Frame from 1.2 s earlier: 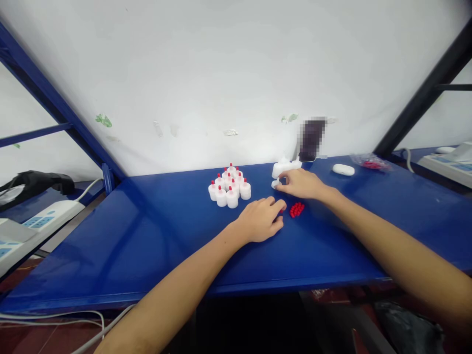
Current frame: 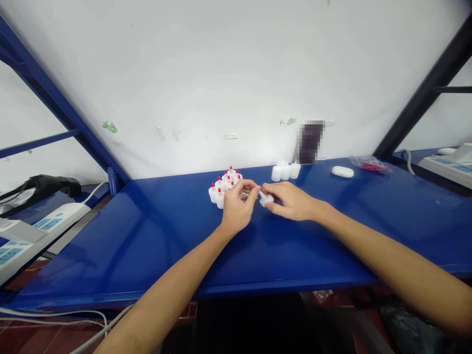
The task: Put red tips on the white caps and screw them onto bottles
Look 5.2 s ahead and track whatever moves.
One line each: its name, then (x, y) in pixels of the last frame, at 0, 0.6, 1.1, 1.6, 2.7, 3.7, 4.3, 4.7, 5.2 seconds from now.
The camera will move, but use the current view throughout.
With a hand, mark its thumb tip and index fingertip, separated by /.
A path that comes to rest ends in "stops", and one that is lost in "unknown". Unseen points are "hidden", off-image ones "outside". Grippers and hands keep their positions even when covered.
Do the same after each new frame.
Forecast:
white nozzle cap: (266, 199) (267, 198) (266, 198) (267, 199) (265, 202) (261, 201) (242, 205) stops
small red tip: (259, 189) (259, 192) (259, 190) (261, 190) (261, 197) (266, 196) (242, 199) stops
left hand: (261, 187)/(257, 190) (260, 197)/(260, 194) (258, 191)/(262, 191) (260, 189)/(262, 187) (267, 204)/(259, 202) (282, 234)/(267, 237) (277, 224)/(274, 224) (275, 226)/(282, 221) (287, 237)/(298, 220)
right hand: (266, 204)/(271, 202) (267, 205)/(273, 203) (267, 205)/(271, 202) (267, 207)/(272, 203) (261, 205)/(275, 209) (263, 207)/(263, 202) (283, 174)/(281, 169) (281, 177)/(275, 169) (280, 174)/(276, 161)

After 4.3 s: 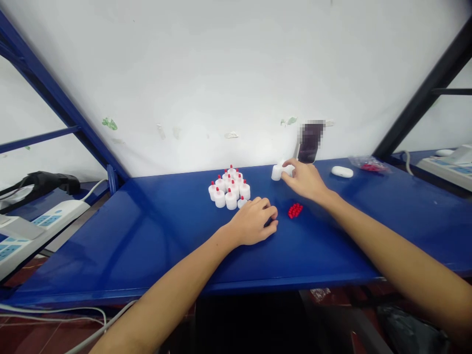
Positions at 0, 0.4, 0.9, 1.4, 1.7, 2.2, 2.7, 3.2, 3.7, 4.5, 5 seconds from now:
white nozzle cap: hidden hidden hidden (291, 166) (295, 165) (287, 168) (285, 170) (270, 188) (270, 189) (269, 197) (281, 187)
small red tip: hidden hidden hidden hidden (292, 217) (281, 207) (271, 197) (261, 187) (261, 188) (263, 189) (276, 180)
left hand: (277, 223)/(274, 222) (275, 225)/(282, 219) (287, 235)/(298, 219) (287, 231)/(295, 222) (289, 232)/(293, 219) (275, 223)/(281, 220) (270, 218)/(276, 220) (262, 186)/(261, 184) (263, 188)/(259, 184) (266, 190)/(252, 190) (259, 190)/(252, 195)
right hand: (283, 173)/(281, 168) (281, 176)/(276, 168) (280, 173)/(276, 160) (284, 168)/(283, 165) (287, 167)/(286, 165) (279, 168)/(278, 172) (283, 167)/(287, 182) (272, 184)/(269, 190) (264, 193)/(261, 185) (263, 201)/(247, 179) (268, 186)/(277, 186)

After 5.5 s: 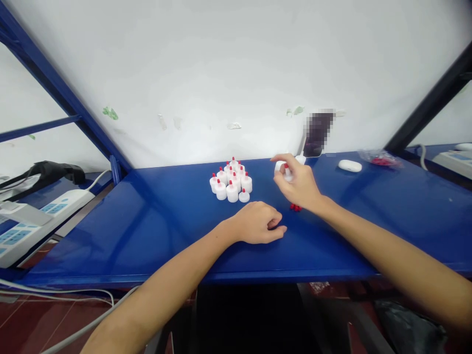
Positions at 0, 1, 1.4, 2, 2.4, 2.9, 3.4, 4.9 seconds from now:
small red tip: (286, 167) (277, 172) (283, 161) (283, 162) (283, 165) (286, 168) (279, 171) hidden
right hand: (277, 174)/(274, 169) (275, 178)/(271, 176) (278, 172)/(284, 167) (274, 175)/(273, 161) (276, 173)/(281, 169) (282, 176)/(290, 174) (276, 180)/(282, 177) (268, 173)/(266, 169)

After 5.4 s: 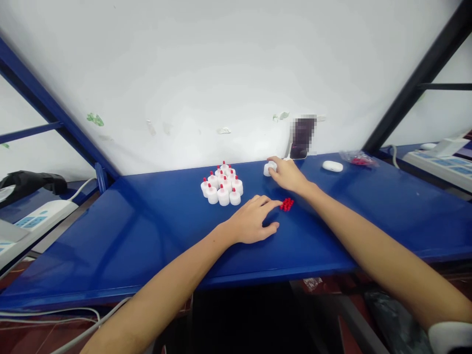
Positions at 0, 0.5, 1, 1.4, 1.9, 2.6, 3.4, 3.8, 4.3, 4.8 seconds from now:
white nozzle cap: (271, 167) (273, 167) (260, 173) (260, 177) (264, 179) (267, 188) (267, 190) (265, 194) (266, 194) (270, 193)
small red tip: (282, 206) (278, 210) (272, 214) hidden hidden (255, 186) (256, 186) (257, 187) (259, 188) (261, 189)
left hand: (278, 225)/(284, 205) (277, 223)/(282, 214) (270, 217)/(273, 219) (265, 216)/(269, 220) (262, 216)/(265, 219) (255, 189)/(256, 185) (256, 189)/(256, 183) (257, 190)/(258, 182) (253, 186)/(255, 180) (257, 189)/(261, 187)
right hand: (271, 167)/(267, 159) (266, 168)/(265, 167) (262, 171)/(258, 171) (260, 175)/(258, 176) (266, 180)/(265, 187) (267, 192)/(265, 195) (259, 192)/(261, 194) (255, 195)/(255, 196) (254, 192)/(263, 200) (258, 191)/(272, 201)

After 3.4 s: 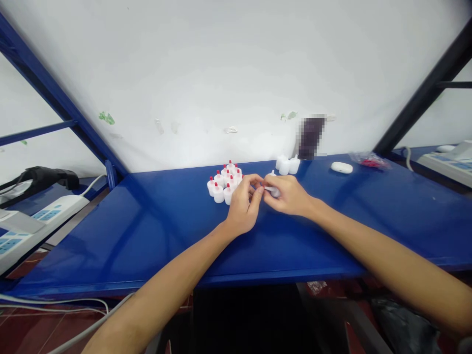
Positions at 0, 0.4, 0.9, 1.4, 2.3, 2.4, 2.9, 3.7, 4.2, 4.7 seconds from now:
white nozzle cap: (274, 191) (272, 195) (272, 195) (277, 193) (261, 181) (253, 183) (247, 187) hidden hidden hidden
small red tip: (263, 186) (264, 187) (266, 188) (268, 189) (262, 175) (258, 180) (246, 181) hidden hidden hidden
left hand: (263, 189)/(263, 183) (264, 190)/(265, 182) (260, 186)/(262, 180) (264, 189)/(268, 187) (282, 219)/(264, 226) (282, 225)/(264, 229) (281, 229)/(266, 232) (278, 222)/(265, 228) (285, 217)/(291, 202) (286, 219)/(288, 209)
right hand: (265, 193)/(267, 194) (262, 195)/(261, 196) (261, 192)/(270, 200) (265, 191)/(279, 202) (262, 180)/(257, 179) (257, 184)/(251, 182) (243, 188)/(236, 177) (257, 179)/(252, 176) (271, 178)/(273, 172) (269, 180)/(270, 174)

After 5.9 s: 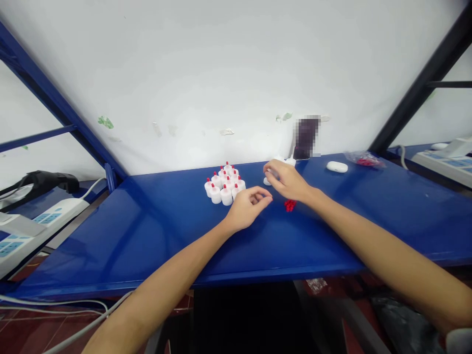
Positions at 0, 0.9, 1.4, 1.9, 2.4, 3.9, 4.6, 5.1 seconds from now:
white nozzle cap: (270, 172) (268, 190) (268, 190) (269, 187) hidden (249, 197) (249, 197) hidden
small red tip: (271, 199) (261, 187) (263, 187) (263, 183) hidden (249, 191) stops
left hand: (272, 198)/(271, 199) (264, 186)/(260, 186) (264, 187)/(263, 187) (260, 188)/(266, 184) (270, 212)/(275, 215) (284, 221)/(289, 202) (273, 215)/(277, 215) (270, 206)/(274, 206)
right hand: (268, 174)/(263, 174) (259, 190)/(253, 188) (257, 190)/(264, 192) (259, 185)/(265, 191) (268, 176)/(271, 184) (265, 182)/(267, 177) (267, 184)/(264, 177) (260, 181)/(265, 187)

